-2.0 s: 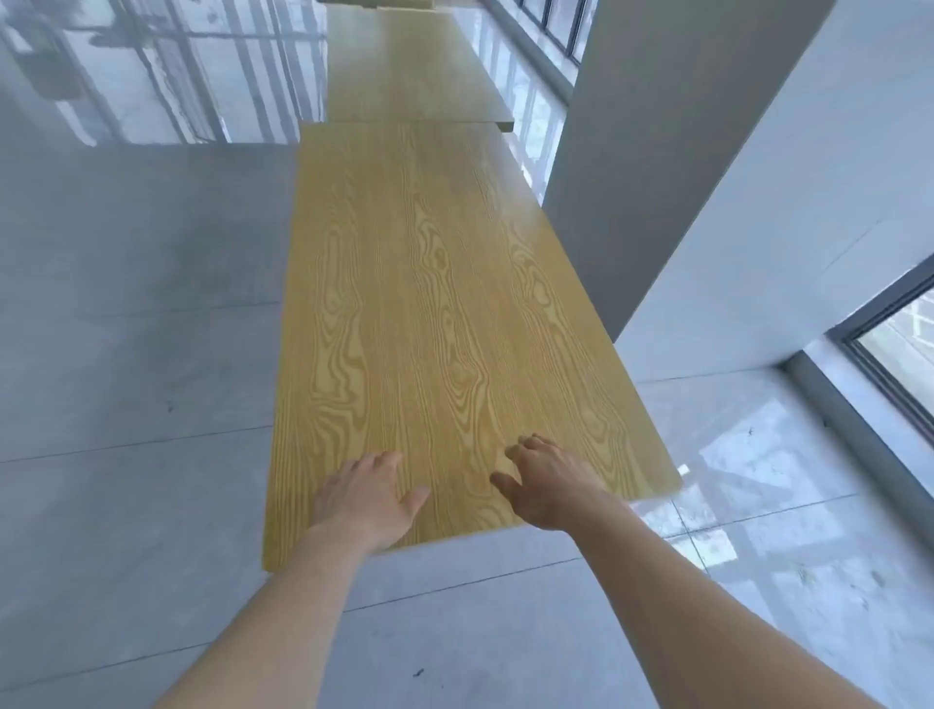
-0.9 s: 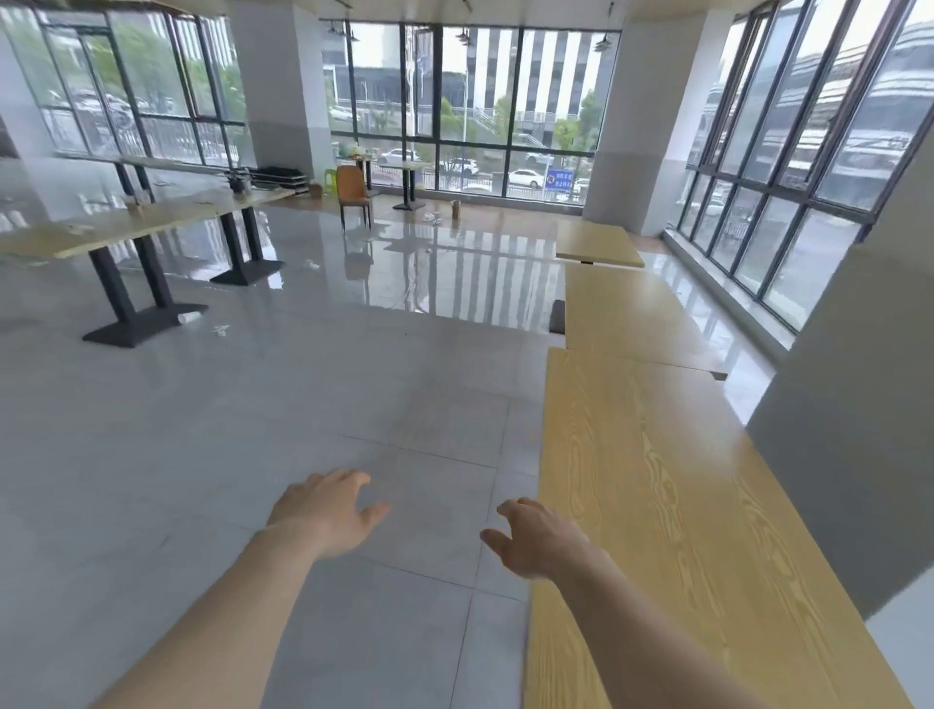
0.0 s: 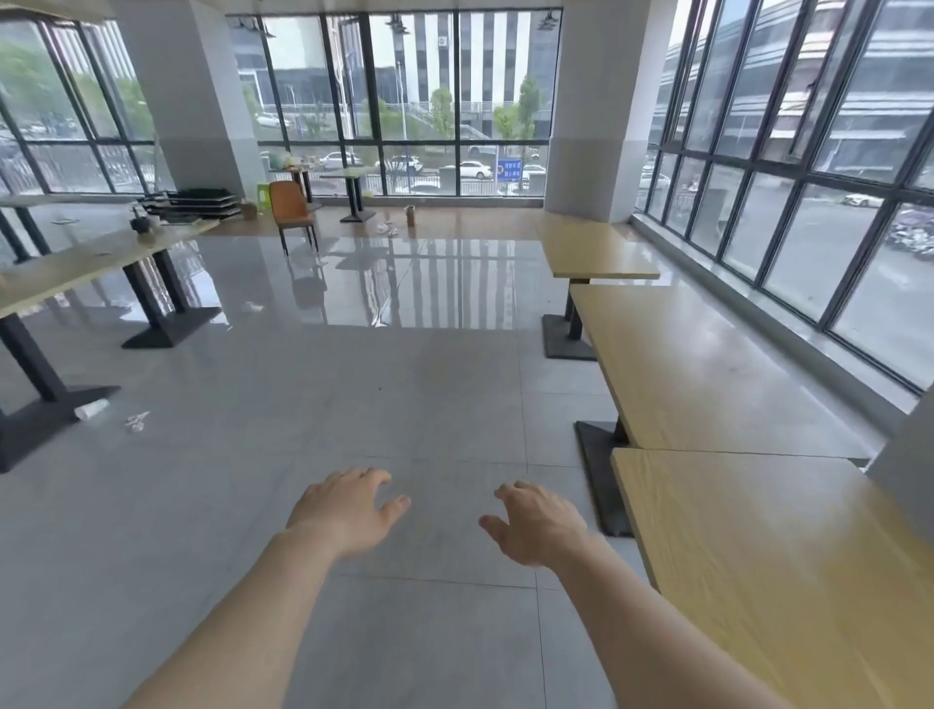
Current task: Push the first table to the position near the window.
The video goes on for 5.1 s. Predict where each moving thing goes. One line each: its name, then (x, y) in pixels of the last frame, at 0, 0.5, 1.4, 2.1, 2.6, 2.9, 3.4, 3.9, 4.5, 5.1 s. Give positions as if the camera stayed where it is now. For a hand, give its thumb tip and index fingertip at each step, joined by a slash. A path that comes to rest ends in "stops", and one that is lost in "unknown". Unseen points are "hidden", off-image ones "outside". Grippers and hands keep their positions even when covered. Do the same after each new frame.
left hand: (405, 494)/(387, 473) (437, 329)/(429, 326) (481, 228)/(478, 230) (472, 198)/(469, 201) (486, 186)/(483, 188) (487, 186)/(485, 188) (507, 177)/(506, 179) (561, 170)/(563, 172) (609, 182)/(616, 185) (580, 213)/(584, 218)
right hand: (481, 516)/(502, 495) (476, 337)/(490, 336) (504, 234)/(510, 239) (490, 201)/(493, 204) (501, 189)/(504, 192) (501, 188)/(505, 191) (519, 180)/(523, 183) (570, 177)/(574, 181) (599, 188)/(602, 193) (564, 216)/(561, 221)

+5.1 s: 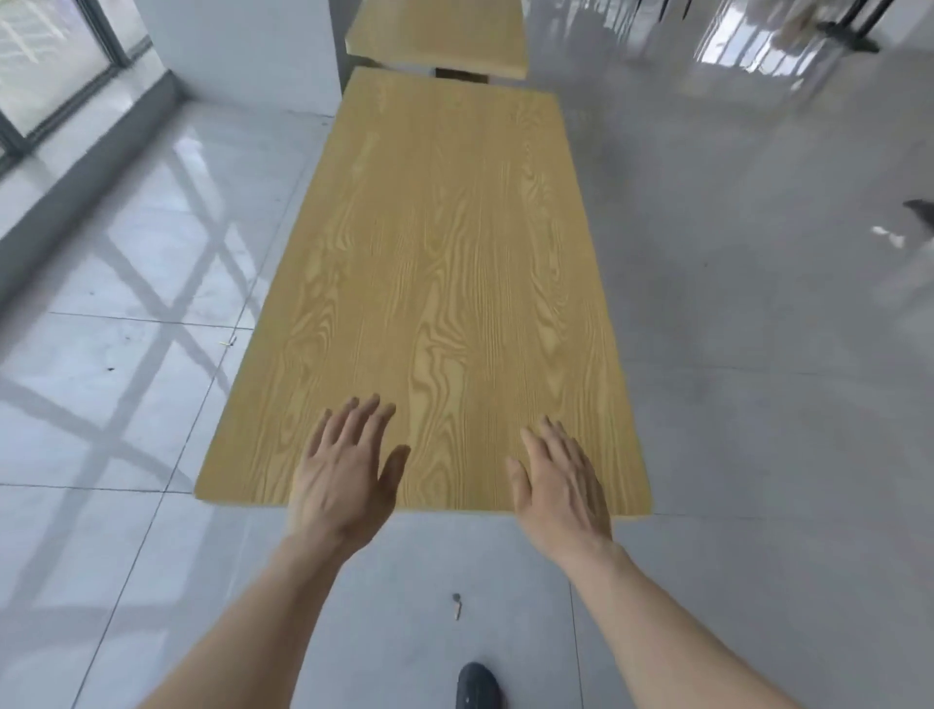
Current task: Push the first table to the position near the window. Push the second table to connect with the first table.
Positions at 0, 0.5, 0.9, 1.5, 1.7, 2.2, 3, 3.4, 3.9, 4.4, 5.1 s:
light wood-grain rectangular table: (441, 241) (434, 280) (426, 221) (432, 162) (439, 166) (454, 164) (381, 211) stops
left hand: (402, 444)/(389, 411) (408, 436)/(394, 400) (408, 398)/(396, 365) (415, 334)/(404, 306) (416, 335)/(404, 308) (415, 334)/(405, 307) (541, 248)/(525, 239) (766, 167)/(734, 162) (809, 105)/(781, 104) (749, 10)/(728, 15) outside
right hand: (515, 453)/(530, 421) (505, 447)/(519, 415) (499, 409)/(513, 382) (499, 348)/(512, 323) (500, 349)/(512, 324) (499, 349)/(512, 325) (604, 275)/(607, 274) (826, 193)/(818, 197) (862, 127)/(854, 137) (794, 21)/(786, 38) outside

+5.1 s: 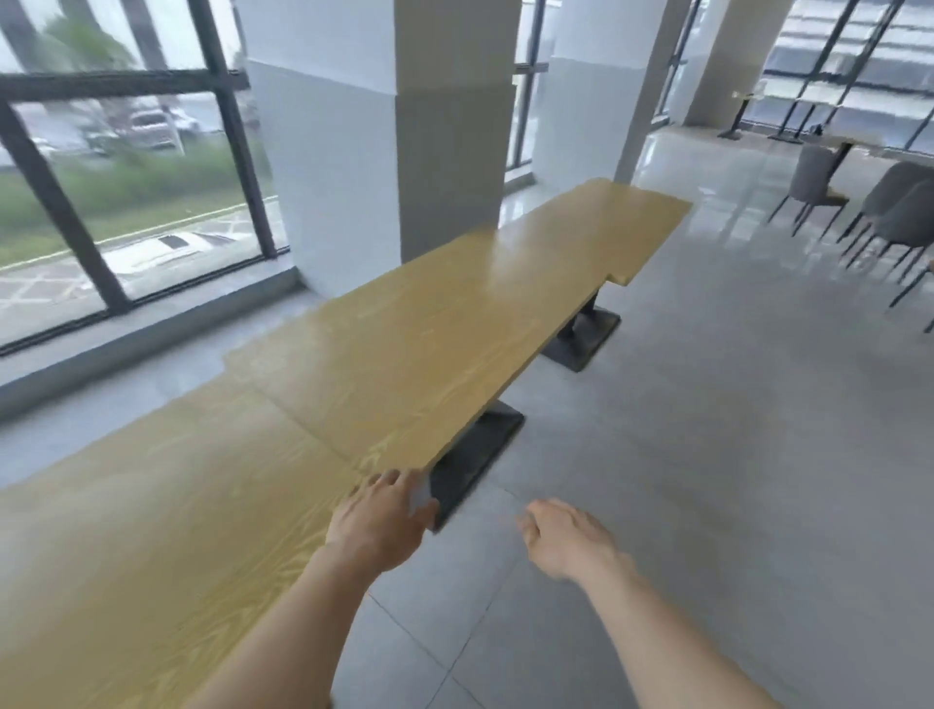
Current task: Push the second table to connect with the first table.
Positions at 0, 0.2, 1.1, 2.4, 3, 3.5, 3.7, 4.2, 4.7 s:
light wood-grain rectangular table: (139, 563) (139, 563) (142, 567) outside outside (71, 507) (86, 494) (92, 492) (78, 503)
left hand: (435, 493)/(423, 465) (330, 480)/(310, 458) (263, 544)/(235, 531) (159, 452)/(136, 449) (97, 393)/(76, 394) (107, 401)/(105, 428) (132, 396)/(128, 423) stops
right hand: (525, 517)/(533, 524) (411, 478)/(421, 479) (310, 515)/(299, 488) (228, 426)/(224, 411) (126, 386)/(130, 379) (135, 389)/(156, 393) (159, 384)/(179, 390) (165, 383)/(186, 389) (167, 385)/(186, 390)

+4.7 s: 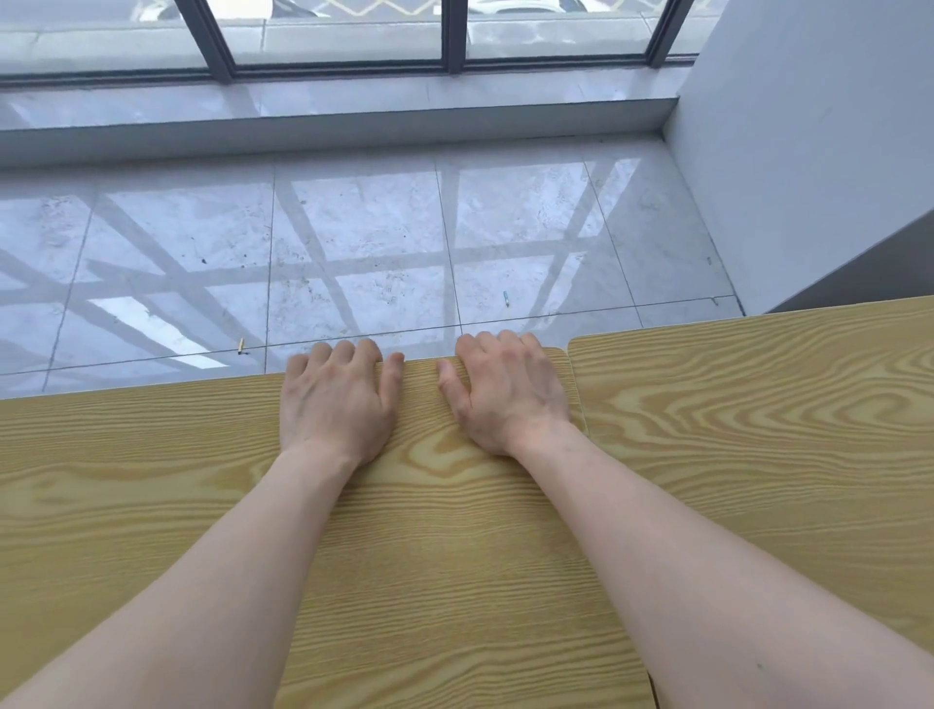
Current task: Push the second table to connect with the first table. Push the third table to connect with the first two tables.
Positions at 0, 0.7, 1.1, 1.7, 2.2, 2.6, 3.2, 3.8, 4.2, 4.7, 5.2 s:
light wood-grain rectangular table: (219, 556) outside outside outside outside outside outside outside outside hidden hidden
left hand: (394, 357)/(372, 373) outside outside outside outside outside outside unknown
right hand: (447, 363)/(470, 366) outside outside outside outside outside outside unknown

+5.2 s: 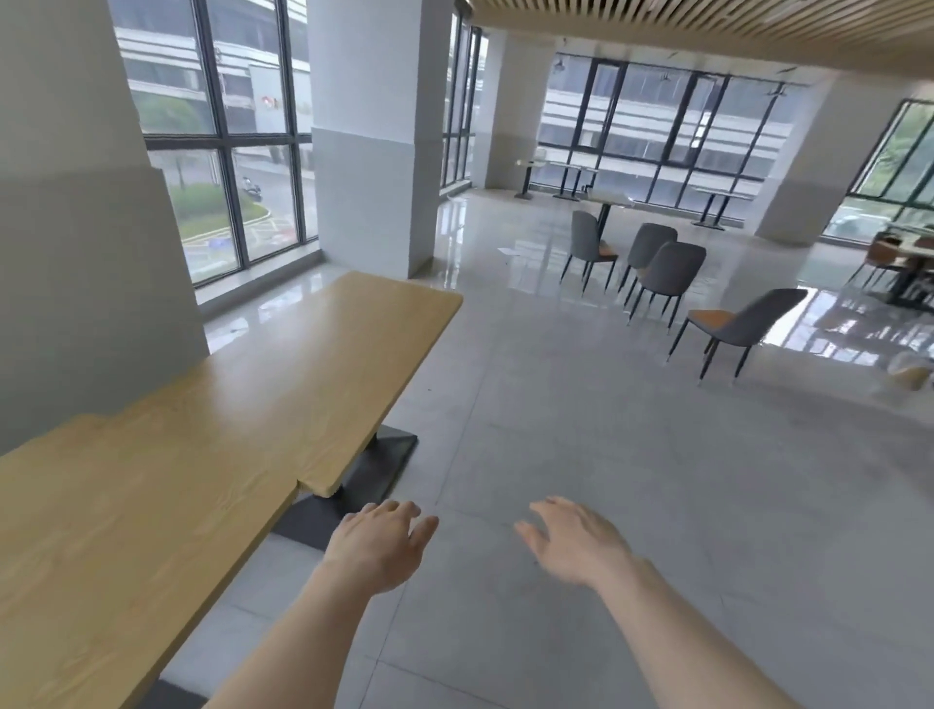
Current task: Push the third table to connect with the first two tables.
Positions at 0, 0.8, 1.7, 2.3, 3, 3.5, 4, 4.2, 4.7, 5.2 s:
light wood-grain rectangular table: (314, 365) (314, 365) (314, 365) (328, 363) (312, 366) (327, 369) (327, 369) (327, 369) (327, 369) (322, 386)
left hand: (433, 513)/(420, 509) (479, 328)/(467, 333) (332, 381)/(310, 383) (339, 407)/(318, 405) (317, 399)/(297, 396) (307, 391)/(287, 392) (235, 342)/(214, 343) (209, 342)/(189, 342) (164, 364)/(146, 370) (158, 372)/(149, 388)
right hand: (520, 520)/(537, 503) (520, 346)/(528, 350) (347, 367)/(337, 362) (351, 392)/(336, 384) (331, 384)/(319, 376) (326, 371)/(317, 369) (272, 334)/(265, 329) (249, 333)/(244, 329) (186, 349)/(191, 347) (178, 363)/(201, 361)

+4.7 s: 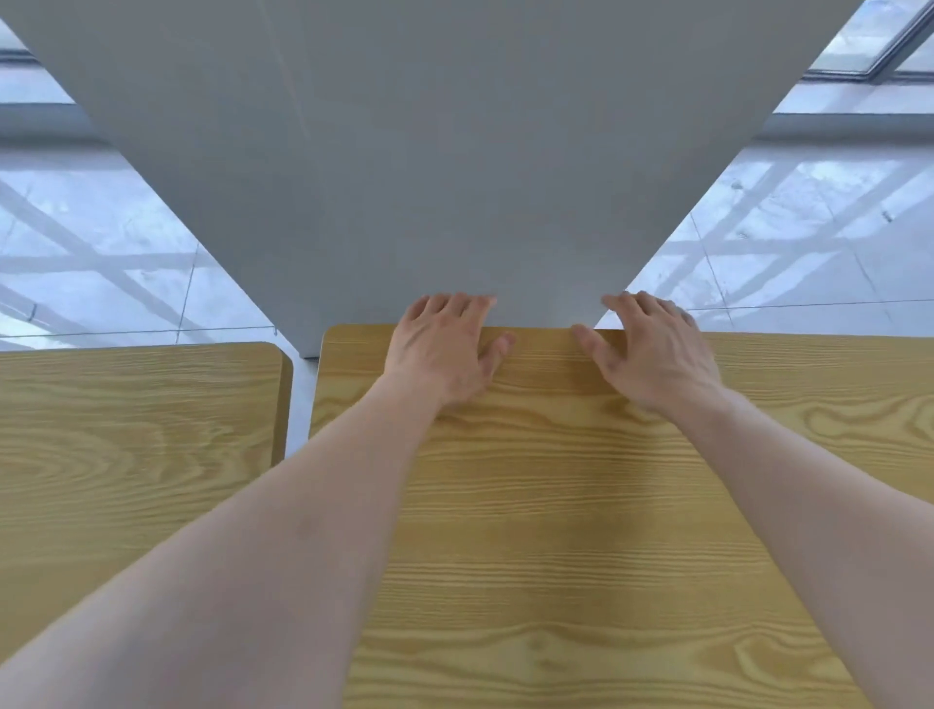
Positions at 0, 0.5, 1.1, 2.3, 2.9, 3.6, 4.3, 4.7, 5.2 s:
light wood-grain rectangular table: (744, 556) (739, 557) (751, 561) (770, 528) (760, 509) (773, 500) stops
left hand: (505, 335)/(486, 303) (479, 347)/(449, 352) (444, 375)/(433, 341) outside outside outside unknown
right hand: (579, 331)/(607, 309) (538, 343)/(589, 353) (535, 378)/(566, 340) outside outside outside unknown

